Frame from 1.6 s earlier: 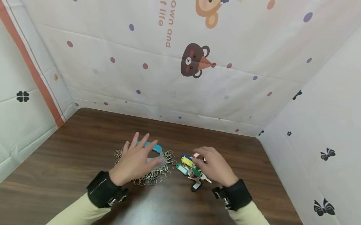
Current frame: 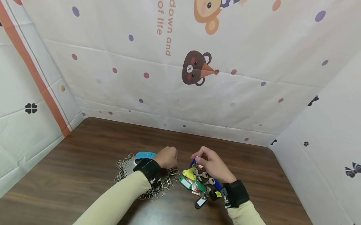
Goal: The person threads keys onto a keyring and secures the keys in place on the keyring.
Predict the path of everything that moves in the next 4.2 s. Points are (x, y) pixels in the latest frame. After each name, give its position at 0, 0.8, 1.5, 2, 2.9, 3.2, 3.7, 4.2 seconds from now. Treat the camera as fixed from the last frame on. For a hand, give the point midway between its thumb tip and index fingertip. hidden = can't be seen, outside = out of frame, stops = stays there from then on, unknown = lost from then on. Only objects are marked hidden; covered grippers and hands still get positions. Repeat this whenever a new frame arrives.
key with blue tag: (193, 163) (183, 168) (177, 169) (176, 170) (170, 168) stops
right hand: (198, 161) (178, 162) (170, 163) (169, 165) (170, 160) stops

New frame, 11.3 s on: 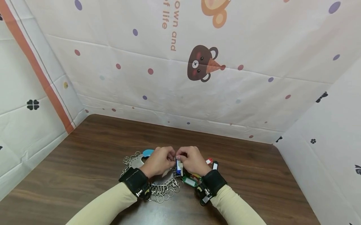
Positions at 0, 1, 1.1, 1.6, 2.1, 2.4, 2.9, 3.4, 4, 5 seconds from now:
key with blue tag: (179, 167) (180, 168) (181, 168) (181, 168) (182, 168) (184, 168) (186, 172) (181, 152) (180, 149) (180, 149)
key with yellow tag: hidden hidden hidden hidden hidden hidden (196, 169) (196, 169) (196, 169) (191, 158)
left hand: (176, 162) (177, 162) (177, 162) (177, 162) (177, 164) (176, 163) (171, 170) (172, 171) (179, 164) (177, 162)
right hand: (177, 159) (177, 159) (177, 160) (177, 159) (177, 160) (182, 159) (184, 164) (184, 151) (198, 156) (197, 156)

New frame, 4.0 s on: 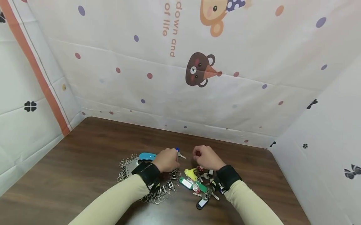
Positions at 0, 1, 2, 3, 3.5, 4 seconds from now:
key with yellow tag: (192, 171) (188, 161) (184, 171) (182, 172) (181, 172) (178, 170)
left hand: (177, 167) (174, 165) (170, 163) (173, 163) stops
right hand: (195, 159) (194, 159) (180, 164) (178, 166) stops

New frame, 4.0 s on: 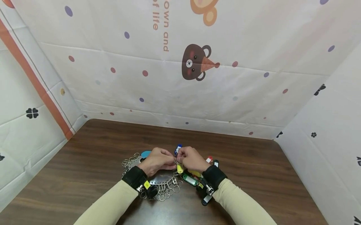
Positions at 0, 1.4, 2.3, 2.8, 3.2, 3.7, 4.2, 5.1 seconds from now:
left hand: (175, 162) (179, 163) (180, 166) (180, 168) (181, 169) (181, 170) (180, 168) (180, 164)

